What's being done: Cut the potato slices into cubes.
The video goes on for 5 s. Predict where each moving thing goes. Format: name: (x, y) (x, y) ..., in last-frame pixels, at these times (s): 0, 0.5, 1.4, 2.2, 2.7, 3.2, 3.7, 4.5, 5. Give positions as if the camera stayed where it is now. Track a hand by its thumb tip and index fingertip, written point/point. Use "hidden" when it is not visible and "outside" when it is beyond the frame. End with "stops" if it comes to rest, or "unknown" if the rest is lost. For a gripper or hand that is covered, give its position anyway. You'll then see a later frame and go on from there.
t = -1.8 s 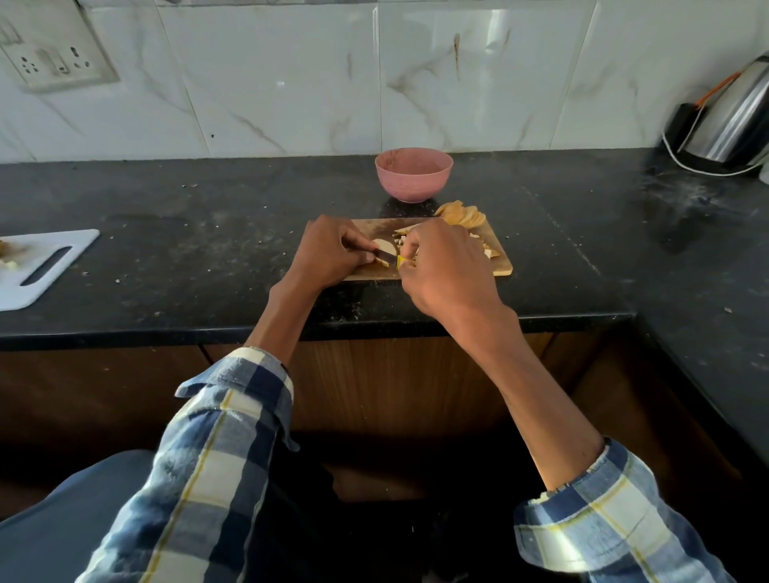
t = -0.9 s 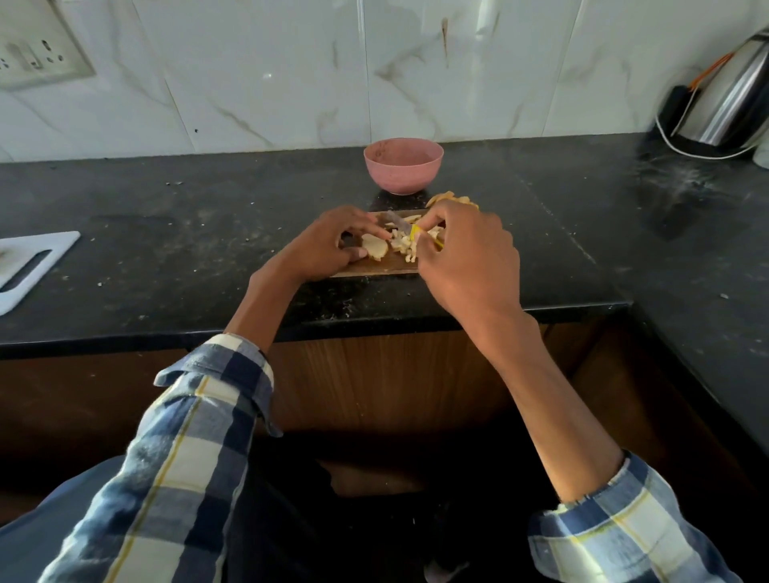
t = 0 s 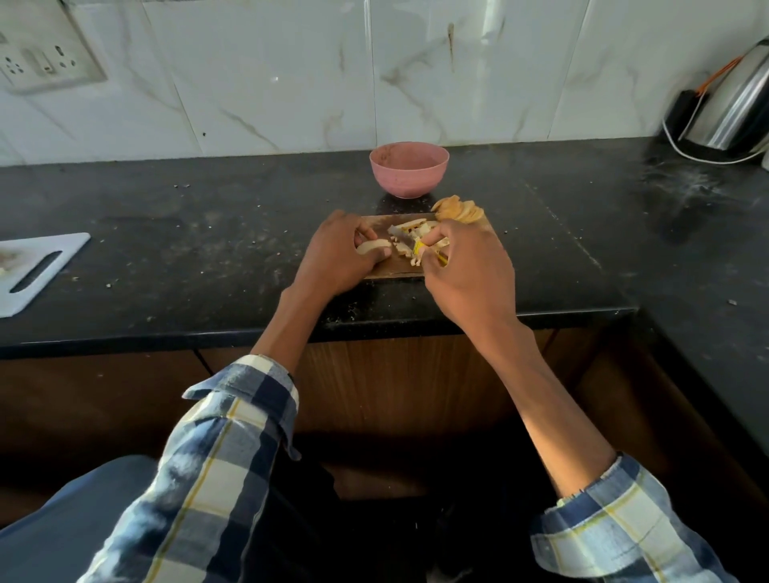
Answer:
small knife with yellow handle: (417, 245) (409, 251) (413, 259) (418, 258) (403, 253) (417, 258) (395, 253) (390, 252) (402, 251)
left hand: (388, 250)/(374, 241) (382, 247)/(380, 233) (383, 247)/(380, 237) (382, 248)/(379, 235) (375, 250)/(378, 240) (376, 249)/(377, 241) (376, 251)/(377, 248) (371, 249)/(375, 246) (368, 251)/(369, 240)
right hand: (425, 246)/(427, 237) (412, 250)/(415, 242) (415, 261)/(419, 252) (423, 256)/(429, 248) (404, 255)/(408, 242) (417, 258)/(424, 249) (394, 257)/(398, 241) (388, 257)/(393, 243) (401, 255)/(406, 245)

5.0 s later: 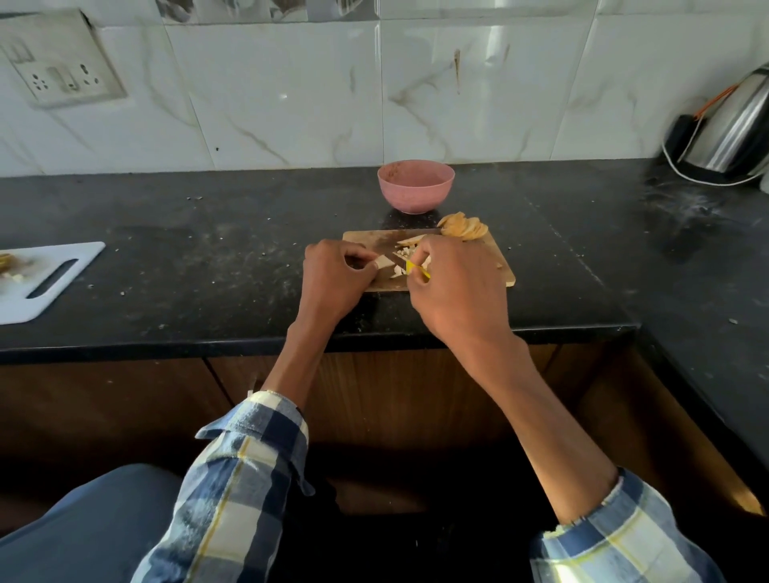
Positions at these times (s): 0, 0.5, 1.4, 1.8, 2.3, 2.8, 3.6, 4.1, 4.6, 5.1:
small knife with yellow handle: (410, 266) (397, 269) (403, 263) (395, 269) (420, 248) (490, 206) (480, 211) stops
pale potato slice: hidden hidden hidden hidden hidden hidden hidden hidden (426, 225) (388, 241)
left hand: (375, 264)/(376, 254) (372, 264)/(376, 258) (375, 263)/(374, 254) (375, 263)/(375, 259) (375, 252)/(378, 244) (412, 214)/(402, 221) (431, 225)/(443, 236) (430, 232)/(432, 236) (417, 221)/(421, 217) (380, 233)/(378, 223)
right hand: (408, 269)/(413, 260) (396, 271)/(401, 258) (402, 265)/(407, 255) (394, 273)/(399, 262) (427, 252)/(427, 241) (503, 218)/(497, 226) (497, 220)/(492, 231) stops

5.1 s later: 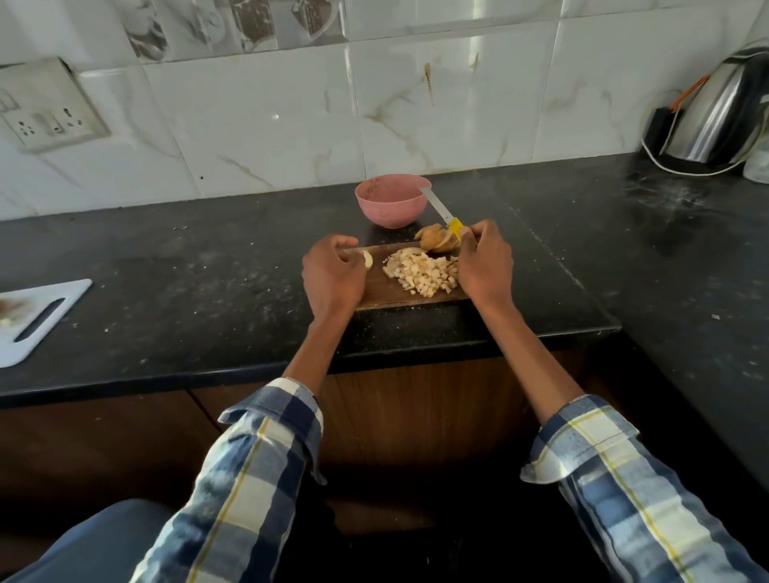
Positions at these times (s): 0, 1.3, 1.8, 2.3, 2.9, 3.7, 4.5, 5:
small knife with yellow handle: (452, 222) (377, 271) (381, 268) (379, 280) (362, 265) (406, 265) (394, 276) (379, 270)
pale potato slice: (365, 258) (364, 274) (363, 273) (362, 270) (359, 274) (362, 275) stops
left hand: (356, 251)/(355, 242) (363, 277)/(362, 269) (360, 278)/(355, 265) (358, 279)/(357, 271) (351, 278)/(355, 272) (361, 281)/(372, 271) (355, 277)/(356, 263) (365, 275)/(357, 281)
right hand: (468, 229)/(467, 238) (382, 270)/(393, 262) (383, 266)/(392, 269) (380, 275)/(391, 263) (362, 267)/(369, 253) (409, 260)/(412, 243) (395, 271)/(403, 269) (383, 267)/(391, 266)

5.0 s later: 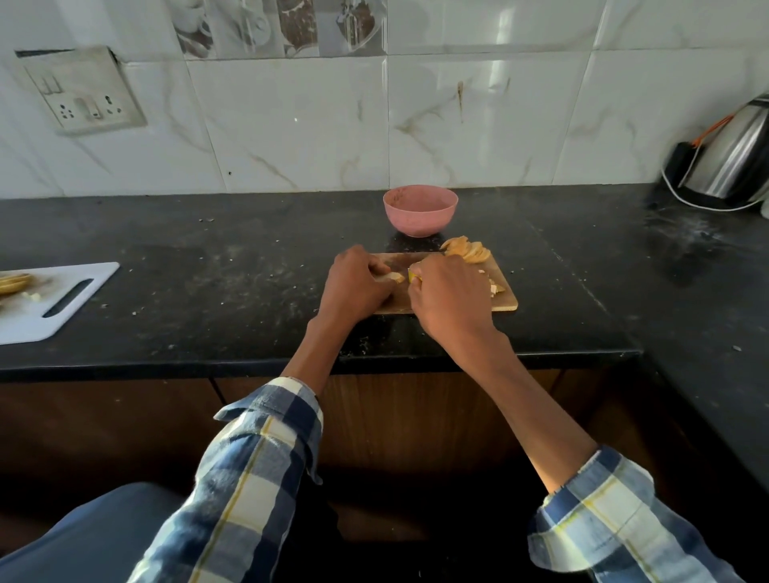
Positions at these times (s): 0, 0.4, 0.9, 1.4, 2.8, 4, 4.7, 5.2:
small knife with yellow handle: (411, 275) (427, 296) (407, 280) (415, 276) (406, 276) (413, 298) (491, 238) (488, 242)
left hand: (392, 280)/(383, 285) (391, 280)/(383, 277) (393, 279)/(389, 277) (385, 282)/(386, 271) (379, 283)/(381, 275) (377, 279)/(378, 275) (416, 249)/(399, 242) (436, 241)/(447, 261)
right hand: (416, 273)/(422, 273) (430, 290)/(437, 285) (407, 278)/(415, 278) (418, 273)/(427, 275) (408, 273)/(412, 268) (414, 293)/(419, 288) (508, 252)/(501, 257) (505, 253)/(499, 261)

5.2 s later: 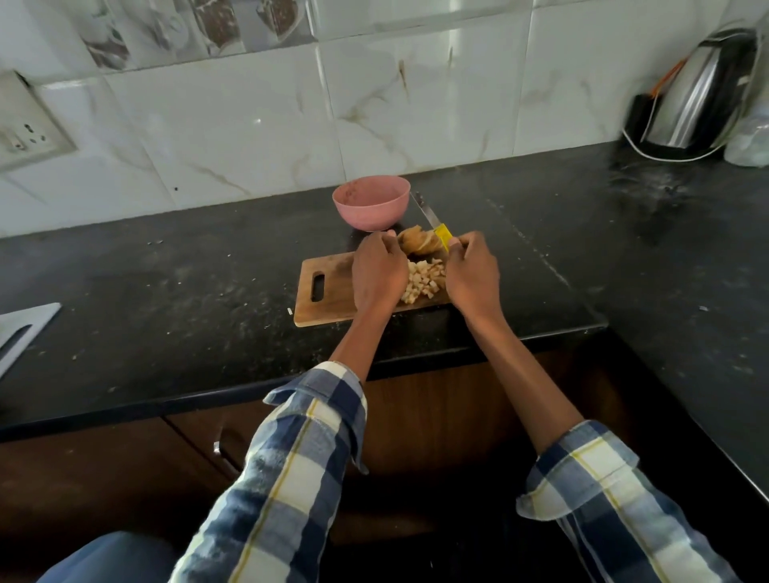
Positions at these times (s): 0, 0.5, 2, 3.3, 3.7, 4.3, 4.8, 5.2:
small knife with yellow handle: (440, 230) (440, 229) (402, 231) (362, 286) (363, 279) (351, 285) (370, 277) (372, 277)
small brownish potato slice: hidden (404, 235) (343, 283) (345, 286) (346, 284) (347, 287) (345, 285) (342, 281)
left hand: (387, 235)/(400, 255) (400, 227)/(403, 224) (321, 283)/(342, 274) (343, 284)/(340, 275) (342, 281)/(338, 276) (337, 282)/(336, 281) (344, 286)/(357, 280) (340, 279)/(340, 279)
right hand: (458, 239)/(454, 248) (457, 239)/(454, 250) (421, 244)/(420, 237) (366, 279)/(369, 265) (368, 273)/(365, 259) (353, 282)/(360, 264) (374, 270)/(373, 256) (377, 273)/(377, 254)

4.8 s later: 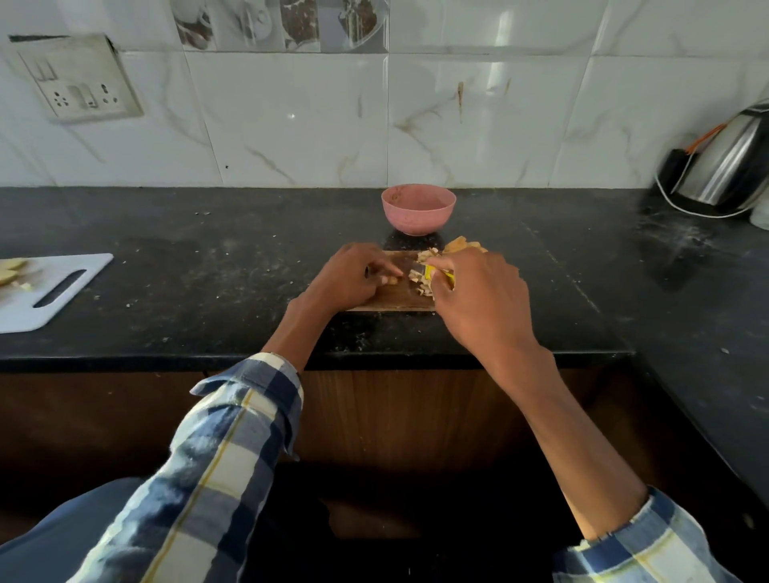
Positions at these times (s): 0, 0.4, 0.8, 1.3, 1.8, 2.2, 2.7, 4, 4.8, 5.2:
small knife with yellow handle: (428, 272) (426, 274) (408, 279) (426, 295) (407, 283) (422, 293) (404, 283) (484, 239) stops
left hand: (388, 280)/(401, 276) (386, 272)/(385, 272) (381, 279)/(388, 278) (388, 278)/(393, 274) (385, 279)/(394, 282) (386, 278)/(389, 274) (379, 280)/(390, 283) (428, 251)/(435, 236) (428, 231)/(448, 239) (423, 232)/(445, 246)
right hand: (435, 266)/(432, 253) (433, 270)/(433, 254) (411, 274)/(412, 261) (435, 288)/(434, 280) (410, 281)/(413, 272) (427, 286)/(429, 279) (408, 282)/(413, 274) (496, 248)/(486, 257) stops

